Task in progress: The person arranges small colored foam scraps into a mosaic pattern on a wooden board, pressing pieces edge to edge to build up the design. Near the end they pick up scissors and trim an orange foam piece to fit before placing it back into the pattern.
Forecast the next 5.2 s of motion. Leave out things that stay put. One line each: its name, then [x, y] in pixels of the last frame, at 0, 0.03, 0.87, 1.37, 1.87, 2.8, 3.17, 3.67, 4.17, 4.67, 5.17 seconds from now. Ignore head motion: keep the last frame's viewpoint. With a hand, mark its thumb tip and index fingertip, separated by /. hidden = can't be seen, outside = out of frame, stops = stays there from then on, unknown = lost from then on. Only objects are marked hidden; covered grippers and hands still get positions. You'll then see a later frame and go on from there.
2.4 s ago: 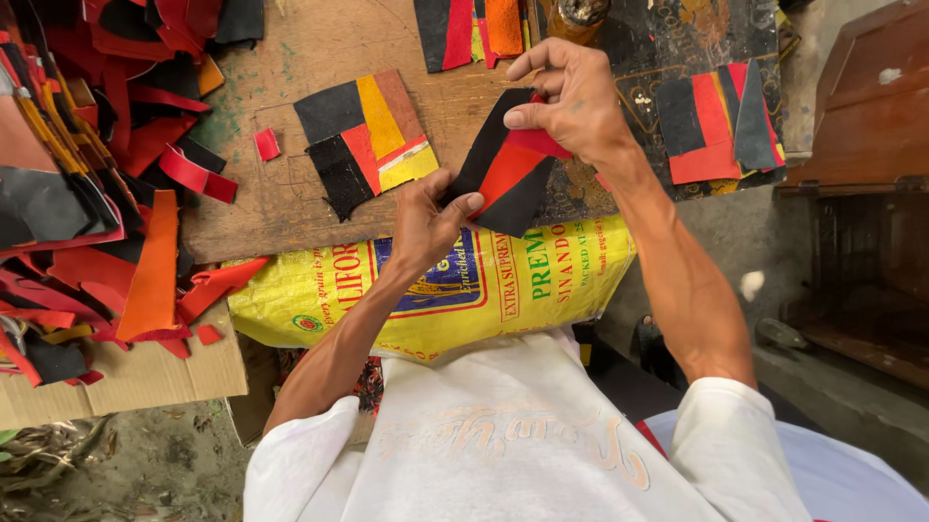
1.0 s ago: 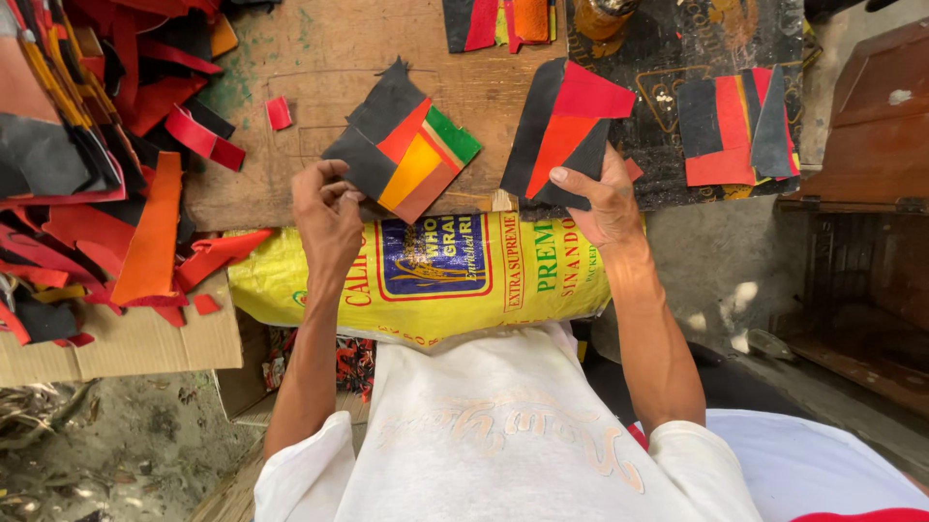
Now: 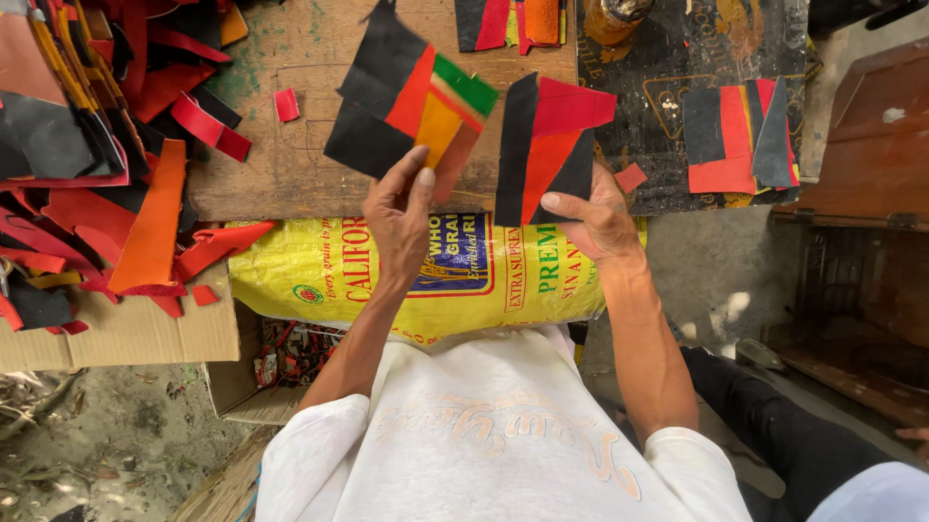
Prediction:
patchwork panel with yellow, green, brown and black pieces: [409, 107] [414, 101] [373, 109] [366, 90] [378, 102] [394, 110] [378, 87] [428, 74] [453, 77] [410, 66] [425, 62]
black, red and orange patchwork panel: [549, 148] [545, 150] [412, 184] [397, 160] [408, 169] [424, 179] [424, 157] [486, 125] [508, 136] [570, 83] [568, 56]
left hand: [428, 172]/[422, 148] [429, 168]/[424, 145] [379, 162]/[374, 156] [365, 140]/[359, 141] [378, 148]/[373, 147] [394, 159]/[388, 160] [389, 148]/[388, 143] [423, 144]/[435, 133] [444, 144]/[449, 132] [458, 137]/[427, 97] [474, 137]/[443, 89]
right hand: [547, 201]/[538, 142] [545, 203]/[534, 145] [546, 64]/[543, 58] unknown

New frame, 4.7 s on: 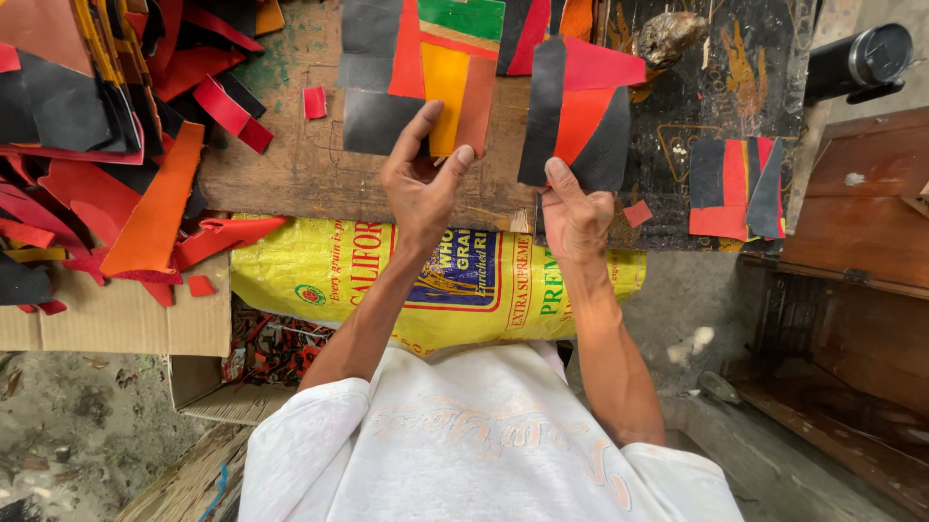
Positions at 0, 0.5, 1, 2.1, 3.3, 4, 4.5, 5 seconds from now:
patchwork panel with yellow, green, brown and black pieces: [421, 73] [439, 72] [440, 75] [439, 83] [423, 88] [426, 89] stops
black, red and orange patchwork panel: [581, 113] [589, 88] [579, 92] [575, 100] [545, 124] [552, 122] [549, 124] [540, 129]
left hand: [464, 152]/[436, 106] [483, 154]/[457, 101] [487, 154]/[461, 100] [493, 156]/[460, 106] [474, 159]/[448, 110] [465, 155]/[448, 116] [470, 160]/[451, 121] [472, 156]/[453, 124]
right hand: [556, 168]/[566, 139] [554, 144]/[566, 111] [544, 145]/[551, 117] [520, 157]/[551, 119] [532, 165]/[541, 124] [526, 158]/[542, 125] [520, 158]/[539, 128] [515, 155]/[537, 132]

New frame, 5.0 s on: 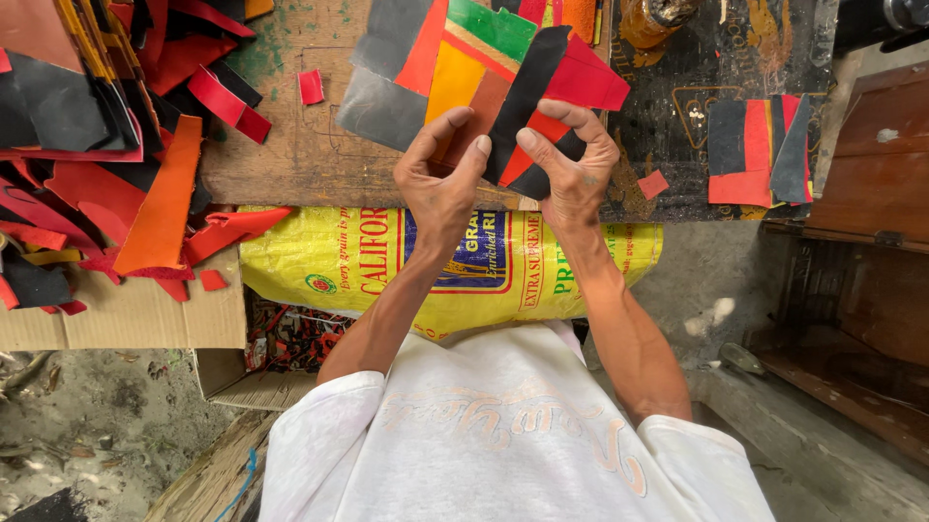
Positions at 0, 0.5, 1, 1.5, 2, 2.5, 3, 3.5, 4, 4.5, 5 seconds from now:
patchwork panel with yellow, green, brown and black pieces: [436, 75] [436, 64] [427, 74] [424, 87] [432, 92] [411, 89] [411, 90] [413, 90] [416, 93] [410, 92] [408, 89]
black, red and orange patchwork panel: [552, 107] [535, 111] [527, 134] [532, 141] [521, 143] [520, 146] [518, 147] [516, 144] [513, 146] [516, 139] [520, 139]
left hand: [481, 140]/[460, 107] [473, 144]/[452, 108] [471, 147]/[446, 111] [461, 152]/[445, 120] [456, 154]/[438, 118] [455, 153]/[436, 123] [456, 154]/[436, 124] [458, 148]/[439, 126] [454, 146]/[430, 120] [456, 146]/[432, 122] [461, 147]/[439, 123]
right hand: [526, 136]/[548, 111] [532, 114]/[553, 65] [525, 134]/[533, 100] [521, 126]/[522, 82] [517, 131]/[520, 101] [513, 130]/[520, 105] [511, 127]/[520, 106] [508, 128]/[520, 107] [506, 130]/[511, 106] [507, 122]/[519, 103] [508, 121]/[522, 102]

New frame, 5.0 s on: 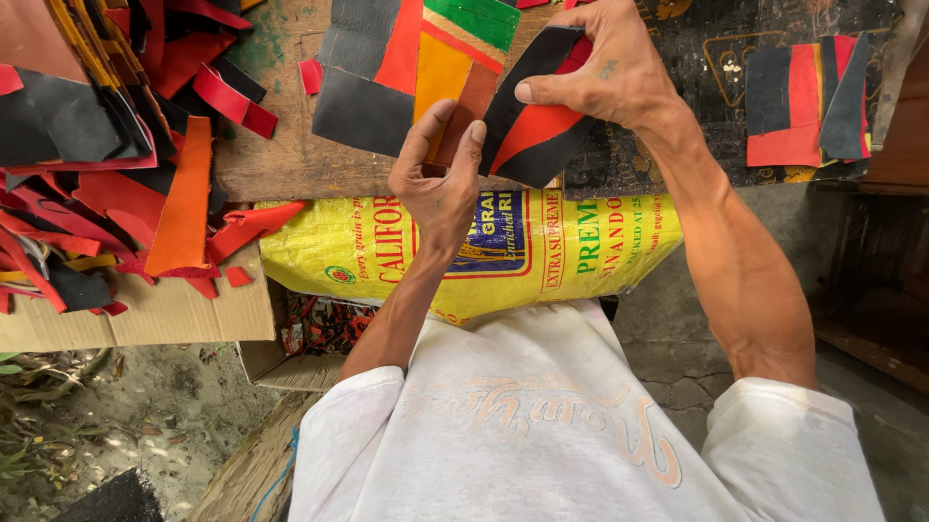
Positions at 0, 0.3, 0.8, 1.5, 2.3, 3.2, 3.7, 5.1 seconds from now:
patchwork panel with yellow, green, brown and black pieces: [415, 70] [417, 71] [418, 72] [417, 72] [420, 73] [386, 129] [388, 135] [388, 146]
black, red and orange patchwork panel: [540, 113] [537, 117] [536, 118] [533, 120] [535, 122] [484, 131] [486, 137] [485, 143]
left hand: [475, 128]/[451, 103] [472, 126]/[449, 105] [474, 121]/[450, 108] [470, 121]/[447, 111] [471, 126]/[452, 118] [426, 125]/[432, 84] [428, 127]/[444, 93] [433, 121]/[451, 93]
right hand: [526, 94]/[540, 72] [522, 96]/[531, 72] [521, 99]/[527, 67] [519, 105]/[521, 71] [519, 106]/[522, 77] [464, 118]/[461, 97] [464, 120]/[471, 102] [458, 128]/[457, 112]

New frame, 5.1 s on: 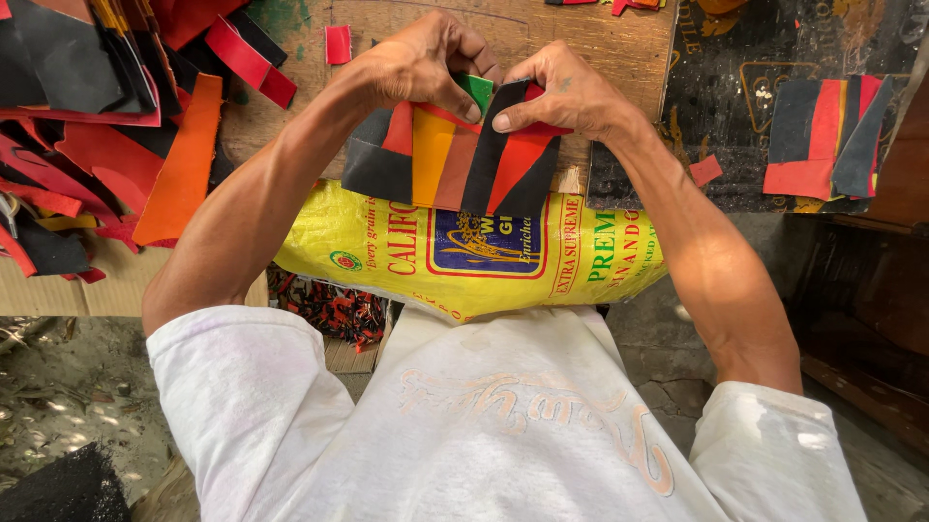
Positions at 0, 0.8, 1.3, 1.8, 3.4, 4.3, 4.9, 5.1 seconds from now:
patchwork panel with yellow, green, brown and black pieces: [418, 139] [421, 144] [422, 145] [420, 144] [402, 89] [398, 90] [392, 73] [383, 72]
black, red and orange patchwork panel: [518, 148] [523, 150] [522, 150] [522, 151] [578, 236] [535, 117] stops
left hand: [468, 119]/[490, 92] [475, 121]/[492, 86] [480, 114]/[492, 82] [488, 99]/[496, 73] [455, 53]/[445, 18] [378, 134]/[356, 138] [390, 115]/[359, 82] [405, 118]/[377, 89]
right hand: [494, 130]/[493, 112] [497, 127]/[500, 113] [497, 121]/[494, 109] [497, 104]/[491, 95] [560, 181]/[552, 167] [528, 229]/[525, 198] [529, 214]/[528, 184] [541, 180]/[576, 128]

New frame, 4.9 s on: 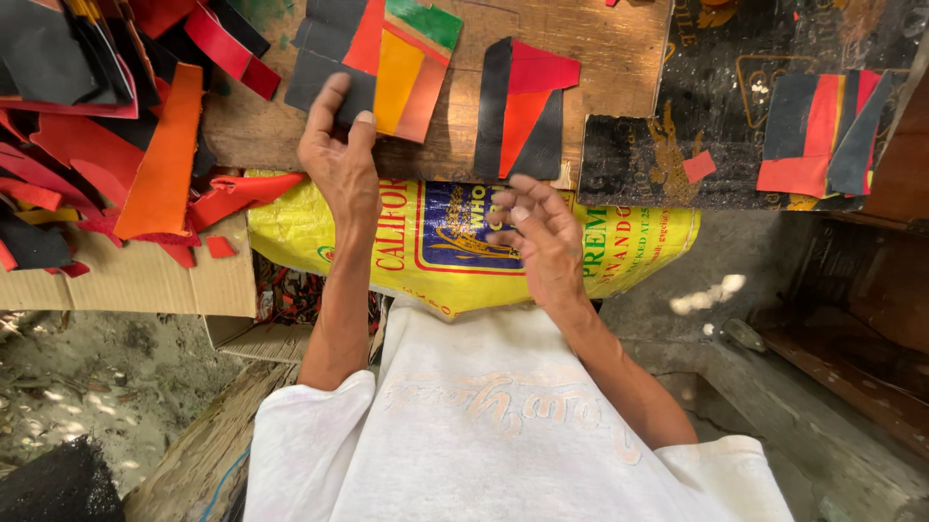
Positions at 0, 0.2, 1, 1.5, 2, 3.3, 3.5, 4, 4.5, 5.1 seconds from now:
patchwork panel with yellow, green, brown and black pieces: [374, 64] [365, 62] [363, 42] outside outside [497, 12] [497, 13] [487, 16] stops
black, red and orange patchwork panel: [523, 110] [523, 110] [520, 111] [551, 44] [618, 78] [640, 43] [640, 44] [631, 50] [627, 50] [625, 45]
left hand: [373, 108]/[341, 73] [388, 111]/[359, 81] [463, 117]/[416, 68] [503, 64]/outside [488, 40]/outside [547, 97]/[534, 46] [548, 98]/[535, 48] [546, 99]/[527, 51] [542, 98]/[527, 56] [540, 100]/[525, 59]
right hand: [515, 210]/[514, 179] [528, 175]/[563, 124] [509, 158]/[585, 65] [609, 136]/[633, 93] [592, 108]/[603, 68] [588, 101]/[618, 51] [586, 100]/[616, 50] [573, 100]/[610, 48] [582, 94]/[609, 55] [573, 97]/[604, 59]

